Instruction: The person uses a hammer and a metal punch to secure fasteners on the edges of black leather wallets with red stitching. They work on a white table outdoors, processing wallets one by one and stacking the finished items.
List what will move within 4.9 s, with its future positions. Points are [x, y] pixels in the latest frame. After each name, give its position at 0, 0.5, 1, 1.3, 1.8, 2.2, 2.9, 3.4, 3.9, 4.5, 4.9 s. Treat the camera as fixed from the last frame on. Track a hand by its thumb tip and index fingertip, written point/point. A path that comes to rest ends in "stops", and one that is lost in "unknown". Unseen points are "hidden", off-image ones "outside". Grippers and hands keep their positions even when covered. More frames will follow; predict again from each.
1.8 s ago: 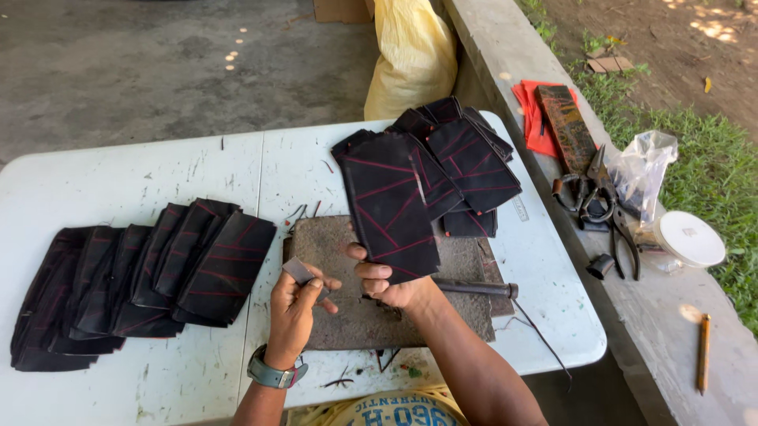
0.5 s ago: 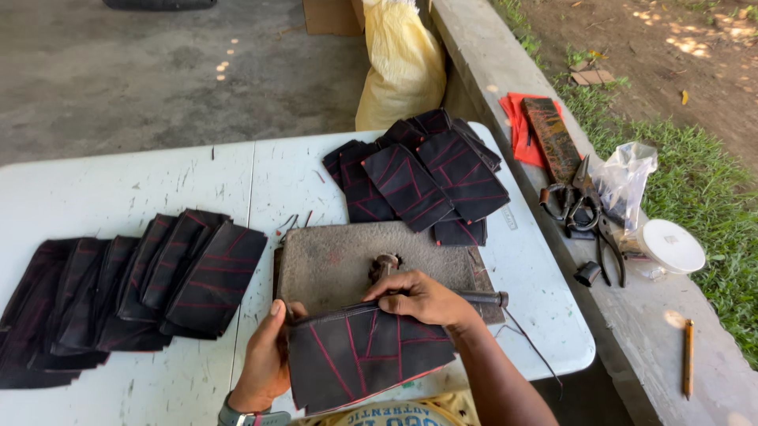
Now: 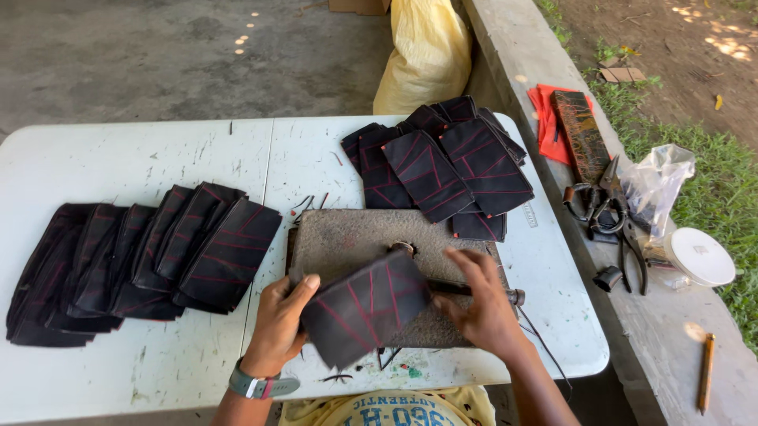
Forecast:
black wallet with red stitching: [365, 308] [392, 275] [376, 255] [372, 256] [388, 255] [385, 254] [375, 254] [409, 240] [387, 235] [308, 228] [221, 257]
flat metal punch blade: hidden hidden hidden hidden [353, 253] [342, 239] [324, 215] [313, 271] [331, 283] [269, 271] [149, 328]
left hand: [313, 280]/[317, 290] [333, 273]/[348, 280] [322, 245]/[325, 273] [323, 244]/[331, 262] [359, 250]/[361, 221] [358, 228]/[354, 220] [349, 223]/[349, 231] [331, 277]/[339, 286] [364, 295]/[364, 291] [295, 279]/[294, 291] [172, 319]/[159, 321]
right hand: [430, 303]/[438, 253] [409, 276]/[414, 257] [388, 241]/[394, 236] [386, 239]/[391, 234] [383, 245]/[388, 239] [374, 231]/[371, 225] [367, 228]/[364, 225] [382, 297]/[378, 302] [376, 316]/[384, 291] [424, 300]/[423, 272] [450, 242]/[448, 219]

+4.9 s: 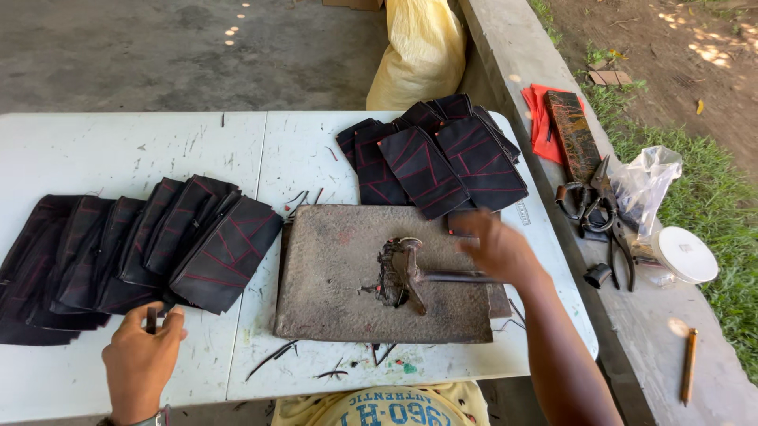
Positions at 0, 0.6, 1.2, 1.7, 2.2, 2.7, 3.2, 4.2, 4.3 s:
black wallet with red stitching: [423, 173] [430, 180] [364, 244] [364, 252] [400, 239] stops
metal claw hammer: [448, 276] [448, 276] [461, 287] [495, 283] [483, 270] [490, 249] [411, 233] [378, 253] [399, 237]
flat metal punch blade: [152, 321] [383, 317] [289, 297] [317, 290] [307, 261] [296, 226] [328, 247] [319, 250] [311, 247]
left hand: [175, 313]/[161, 315] [379, 301]/[391, 313] [275, 276]/[301, 268] [322, 290]/[319, 292] [318, 266]/[316, 265] [306, 228]/[308, 228] [335, 247]/[336, 250] [331, 254]/[326, 255] [325, 254]/[322, 256]
right hand: [456, 242]/[454, 220] [450, 192]/[454, 185] [460, 300]/[456, 272] [388, 291]/[371, 226] [469, 299]/[462, 242] [486, 269]/[489, 245] [410, 248]/[407, 214] [375, 262]/[367, 228] [400, 259]/[394, 223]

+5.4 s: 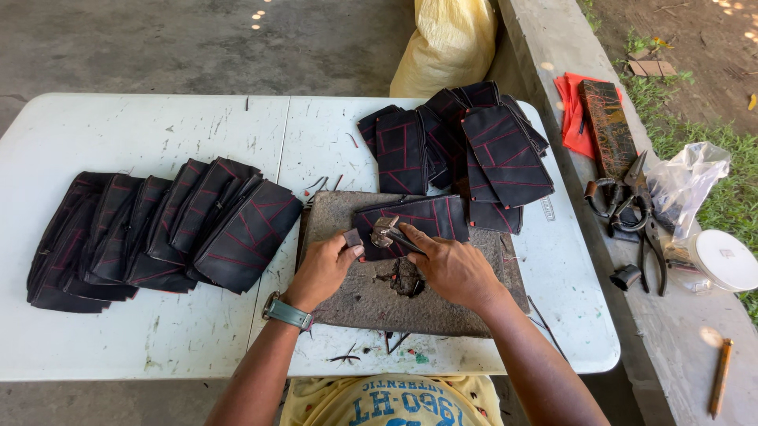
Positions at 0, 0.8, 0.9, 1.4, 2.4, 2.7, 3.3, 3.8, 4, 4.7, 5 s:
black wallet with red stitching: [411, 226] [411, 226] [411, 226] [411, 226] [402, 218] [398, 239] [411, 242] [411, 242] [411, 242] [411, 242] [405, 238]
metal claw hammer: [410, 243] [416, 225] [453, 202] [431, 239] [485, 298] [485, 298] [497, 282] [621, 264] [666, 233] [493, 278] [501, 280]
flat metal punch blade: [353, 241] [359, 245] [361, 247] [359, 250] [291, 236] [313, 235] [334, 231] [342, 233] [347, 236] [344, 238] [337, 231]
left hand: [361, 247]/[353, 245] [366, 252]/[358, 247] [366, 252]/[357, 246] [363, 255]/[355, 251] [302, 236]/[306, 237] [324, 236]/[324, 232] [345, 236]/[340, 237] [353, 239]/[339, 247] [354, 242]/[340, 249] [352, 244]/[338, 250] [349, 238]/[337, 240]
right hand: [410, 256]/[407, 220] [433, 220]/[427, 209] [457, 209]/[456, 207] [442, 238]/[429, 218] [396, 256]/[379, 192] [412, 281]/[418, 214] [488, 302]/[491, 284] [571, 284]/[585, 263] [672, 229]/[640, 216] [464, 271]/[462, 237] [415, 235]/[420, 215]

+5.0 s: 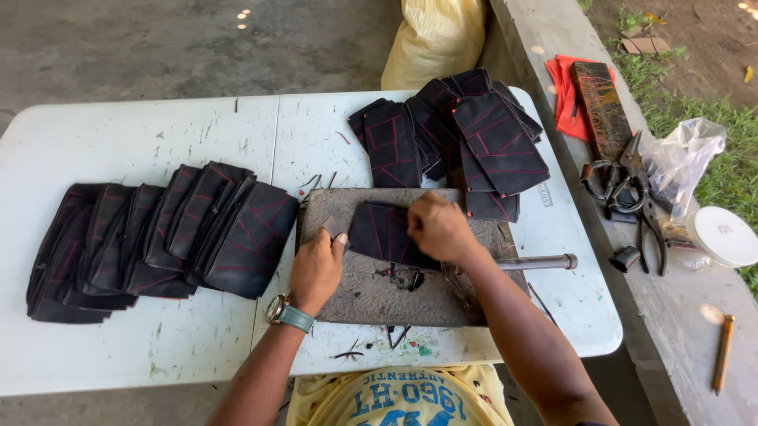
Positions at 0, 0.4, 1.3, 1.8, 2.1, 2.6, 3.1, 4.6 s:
black wallet with red stitching: [400, 234] [413, 216] [375, 220] [380, 216] [359, 211] stops
metal claw hammer: [495, 266] [495, 266] [495, 266] [495, 266] [495, 266] [482, 272] [485, 243] [619, 111]
flat metal punch blade: [333, 230] [322, 225] [292, 231] [289, 235] [292, 237] [336, 236] [335, 237] [347, 247]
left hand: [345, 236]/[333, 239] [337, 226]/[334, 228] [301, 233]/[305, 237] [300, 236]/[304, 239] [304, 238]/[308, 240] [348, 244]/[339, 243] [348, 244]/[342, 247] [354, 254]/[345, 251]
right hand: [411, 230]/[415, 211] [423, 202]/[429, 186] [370, 259]/[359, 234] [382, 277]/[360, 236] [384, 270]/[353, 236] [480, 292]/[469, 258] [475, 264]/[485, 245] [513, 145]/[527, 137]

